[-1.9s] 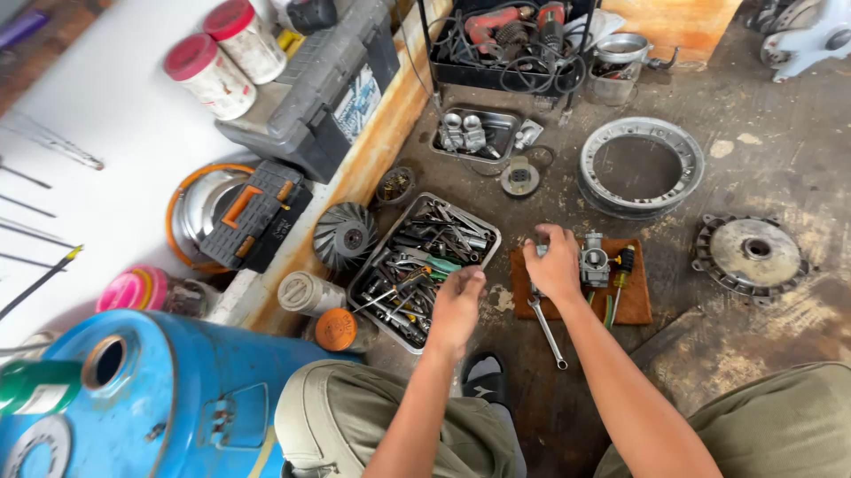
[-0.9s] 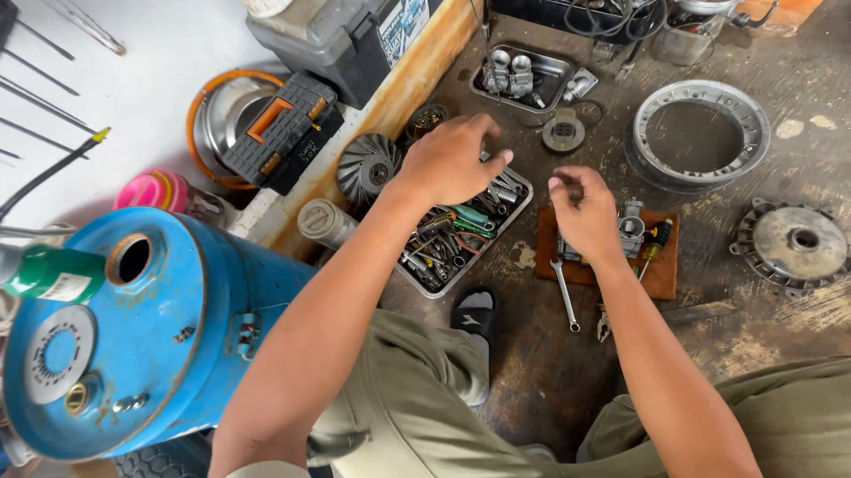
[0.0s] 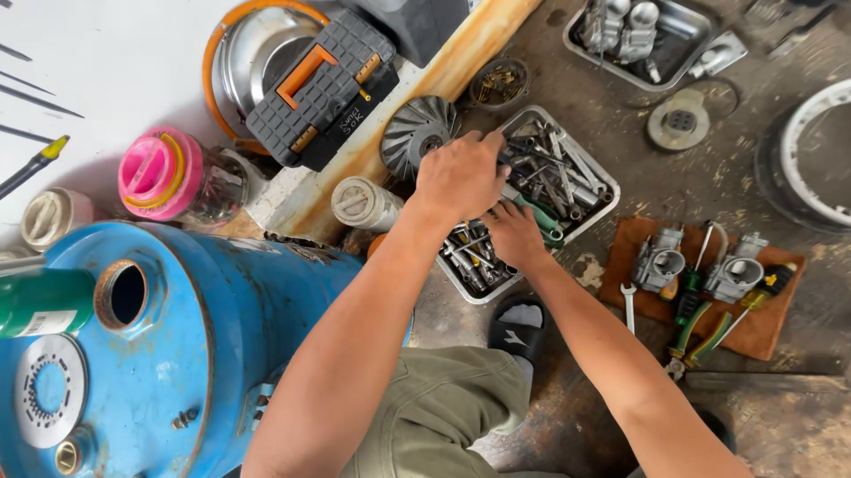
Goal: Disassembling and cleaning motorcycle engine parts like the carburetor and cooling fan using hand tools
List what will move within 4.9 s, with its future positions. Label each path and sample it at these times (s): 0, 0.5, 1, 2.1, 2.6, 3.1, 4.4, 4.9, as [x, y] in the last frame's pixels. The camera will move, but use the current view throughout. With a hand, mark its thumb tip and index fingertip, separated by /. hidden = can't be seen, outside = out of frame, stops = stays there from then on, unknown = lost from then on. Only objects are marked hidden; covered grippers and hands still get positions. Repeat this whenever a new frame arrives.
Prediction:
black and orange screwdriver handle: hidden hidden [653, 276] [696, 300] [670, 284] [669, 288] [821, 399] outside
long steel screwdriver shaft: hidden hidden hidden [660, 225] [650, 272] [651, 277] [794, 278] [808, 332]
left hand: [500, 172]/[493, 153] [519, 181]/[517, 159] [610, 241]/[618, 233] [680, 187]/[687, 179] [665, 240]/[654, 231] [670, 202]/[667, 210] [766, 284]/[793, 266] [764, 308]/[783, 309]
right hand: [493, 228]/[481, 208] [556, 248]/[547, 224] [641, 281]/[645, 249] [682, 304]/[689, 250] [653, 283]/[670, 257] [651, 287]/[664, 255] [850, 356]/[833, 312] [845, 387]/[836, 349]

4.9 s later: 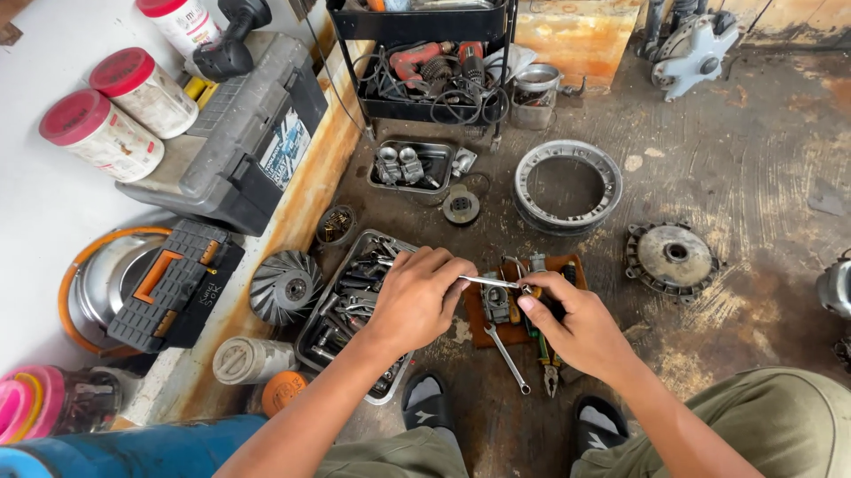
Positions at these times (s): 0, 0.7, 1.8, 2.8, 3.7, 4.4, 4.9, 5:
black and orange screwdriver handle: [548, 305] [545, 307] [528, 325] [522, 318] [504, 329] stops
long steel screwdriver shaft: [488, 281] [489, 288] [482, 305] [466, 243] [449, 259] [449, 258] [441, 259] [442, 258]
left hand: [462, 280]/[471, 275] [464, 286]/[472, 281] [456, 294]/[467, 304] [474, 265]/[430, 204] [446, 253]/[454, 253] [448, 253]/[453, 258] [439, 252]/[446, 258] [439, 250]/[447, 255]
right hand: [528, 302]/[518, 284] [525, 311]/[525, 282] [512, 334]/[507, 306] [509, 318]/[500, 295] [482, 335]/[488, 306] [489, 334]/[485, 308] [479, 337]/[482, 309] [479, 336]/[483, 312]

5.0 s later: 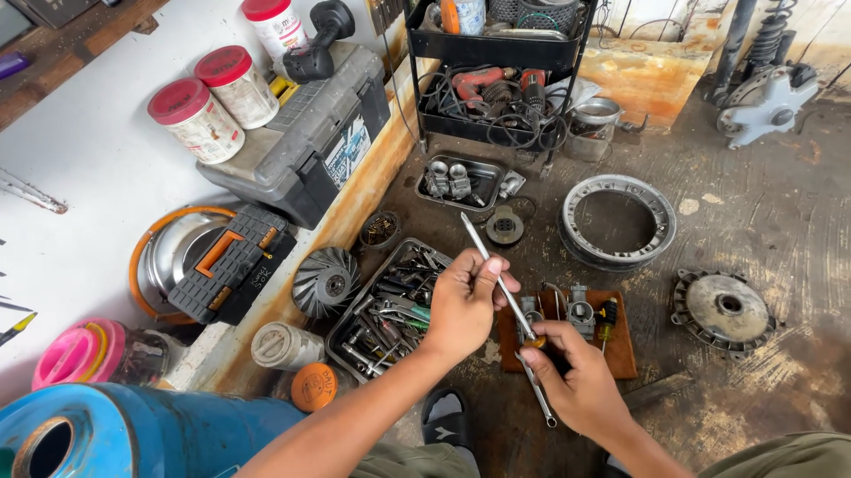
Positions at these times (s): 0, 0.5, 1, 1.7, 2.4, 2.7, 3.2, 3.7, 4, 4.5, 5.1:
black and orange screwdriver handle: [551, 355] [562, 373] [559, 371] [563, 351] [559, 353] [563, 353] [553, 355] [547, 357] [546, 357] [541, 357] [564, 341]
long steel screwdriver shaft: [497, 275] [497, 280] [536, 341] [492, 288] [493, 284] [496, 286] [496, 286] [497, 286] [491, 289] [494, 293] [524, 294]
left hand: [496, 266]/[503, 272] [503, 267]/[512, 272] [540, 328]/[537, 312] [481, 270]/[481, 263] [488, 269]/[484, 265] [489, 271]/[488, 267] [493, 274]/[492, 268] [473, 260]/[488, 254] [461, 249]/[477, 248] [459, 241]/[481, 247] [472, 219]/[490, 211]
right hand: [525, 356]/[531, 333] [553, 338]/[544, 323] [555, 357]/[542, 326] [553, 354]/[533, 331] [545, 352]/[531, 335] [550, 348]/[533, 333] [535, 358]/[534, 331] [527, 358]/[528, 333] [523, 356]/[527, 333] [520, 359]/[521, 334] [547, 347]/[554, 310]

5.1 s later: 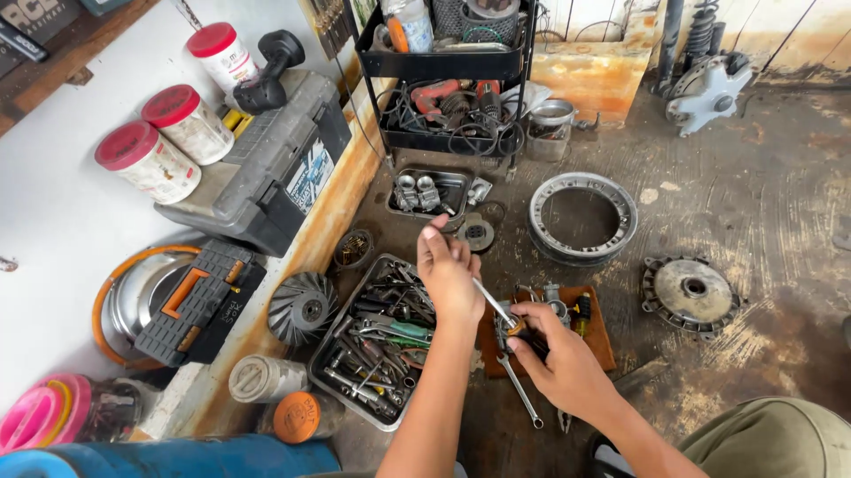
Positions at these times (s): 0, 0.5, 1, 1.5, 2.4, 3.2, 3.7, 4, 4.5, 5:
black and orange screwdriver handle: [531, 339] [526, 356] [530, 362] [533, 381] [624, 323] [608, 359] [608, 358] [609, 359] [603, 329] [585, 351]
long steel screwdriver shaft: [487, 297] [488, 317] [496, 325] [495, 317] [646, 243] [612, 305] [614, 303] [613, 302] [609, 296] [590, 303]
left hand: [429, 230]/[445, 219] [428, 248]/[447, 246] [442, 255]/[460, 252] [466, 271]/[484, 269] [491, 290]/[497, 291] [499, 301]/[503, 302] [497, 298]/[500, 300] [496, 298]/[500, 301] [491, 300]/[494, 303] [397, 247]/[394, 244]
right hand: [515, 347]/[518, 309] [508, 361]/[508, 331] [511, 358]/[502, 335] [515, 364]/[516, 350] [626, 289]/[635, 281] [602, 334]/[614, 331] [611, 327]/[621, 325] [614, 328]/[624, 323] [594, 327]/[601, 319] [496, 293]/[496, 281]

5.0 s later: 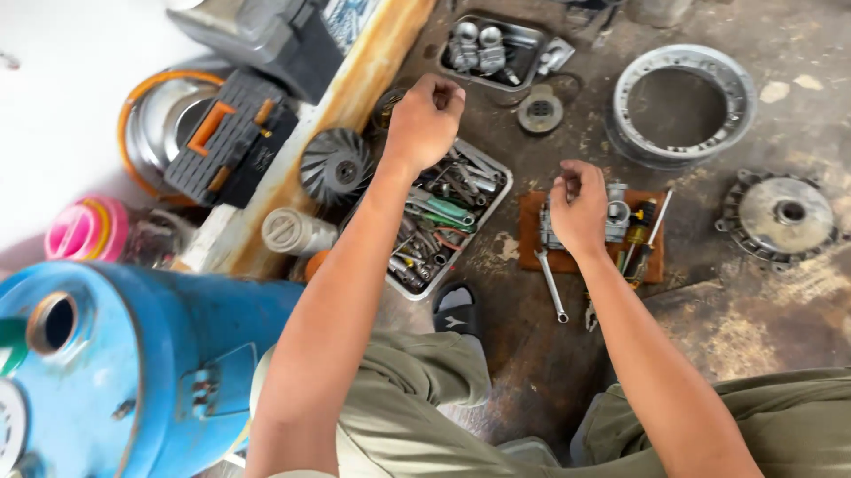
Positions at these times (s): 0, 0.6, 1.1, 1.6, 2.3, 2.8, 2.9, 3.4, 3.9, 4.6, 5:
left hand: [458, 98]/[454, 95] [409, 162]/[402, 151] [411, 173]/[402, 160] [392, 168]/[385, 155] [376, 168]/[370, 154] [374, 168]/[369, 155] [374, 169]/[369, 155] [371, 169]/[365, 157] [372, 172]/[366, 157] [374, 171]/[369, 159] [359, 168]/[341, 169]
right hand: [560, 182]/[564, 167] [500, 193]/[499, 180] [495, 199]/[490, 186] [493, 200]/[489, 189] [490, 203]/[486, 193] [490, 206]/[485, 195] [490, 207]/[485, 196] [488, 209]/[483, 200] [485, 209]/[481, 200] [483, 209]/[479, 199] [444, 194]/[441, 183]

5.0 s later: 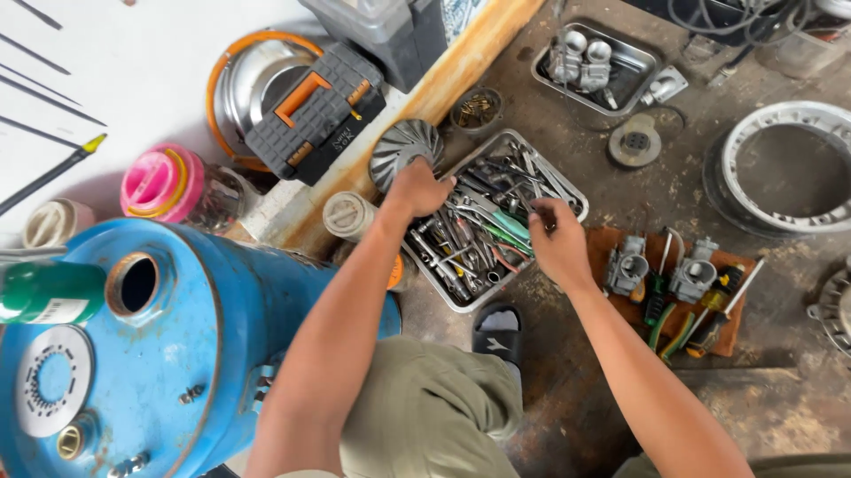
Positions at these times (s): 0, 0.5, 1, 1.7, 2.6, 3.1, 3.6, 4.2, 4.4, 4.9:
gray finned cooling fan: [406, 151] [397, 142] [395, 149] [549, 122] [730, 263] [656, 265] [666, 254] [727, 274] [834, 340] outside
small orange-handled screwdriver: [638, 288] [638, 288] [638, 288] [638, 288] [638, 288] [638, 288] [638, 288] [710, 306] outside outside
left hand: [449, 171]/[426, 166] [414, 174]/[375, 180] [407, 181]/[369, 195] [530, 166]/[486, 134] [728, 252]/[675, 197] [667, 262]/[620, 216] [660, 262]/[622, 220] [689, 279]/[660, 214] [747, 329]/[723, 238] outside
right hand: [534, 219]/[532, 205] [427, 157]/[438, 120] [415, 159]/[423, 116] [545, 171]/[595, 120] [775, 353]/[775, 349] [710, 335]/[714, 328] [645, 304]/[667, 298] [747, 328]/[752, 328] outside unknown

